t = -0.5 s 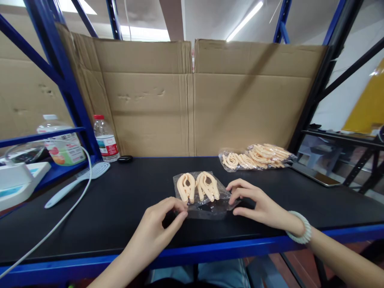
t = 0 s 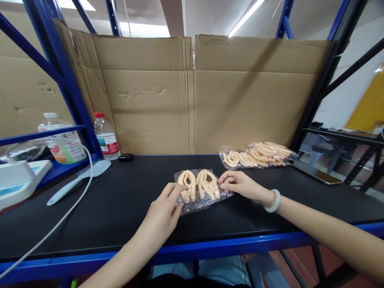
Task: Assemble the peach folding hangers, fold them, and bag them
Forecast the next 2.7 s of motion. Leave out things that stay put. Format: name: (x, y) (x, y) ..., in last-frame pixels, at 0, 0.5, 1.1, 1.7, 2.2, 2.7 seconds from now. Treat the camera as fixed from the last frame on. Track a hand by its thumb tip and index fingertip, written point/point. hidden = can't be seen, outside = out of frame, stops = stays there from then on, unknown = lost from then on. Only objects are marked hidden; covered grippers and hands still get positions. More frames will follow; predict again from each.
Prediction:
clear plastic bag of folded peach hangers: (200, 190) (203, 192) (200, 190) (189, 179) (160, 169) (141, 163)
left hand: (180, 203)/(189, 193) (192, 194)/(212, 192) (203, 192)/(219, 192) (195, 179)/(204, 174) unknown
right hand: (220, 187)/(220, 185) (224, 173)/(222, 172) (231, 192)/(219, 187) (219, 168)/(212, 166) (207, 162)/(203, 163) (214, 177)/(207, 176)

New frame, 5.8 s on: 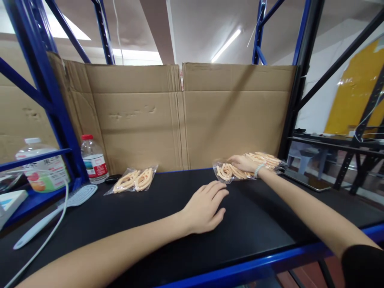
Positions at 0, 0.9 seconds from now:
left hand: (228, 208)/(232, 190) (243, 187)/(234, 176)

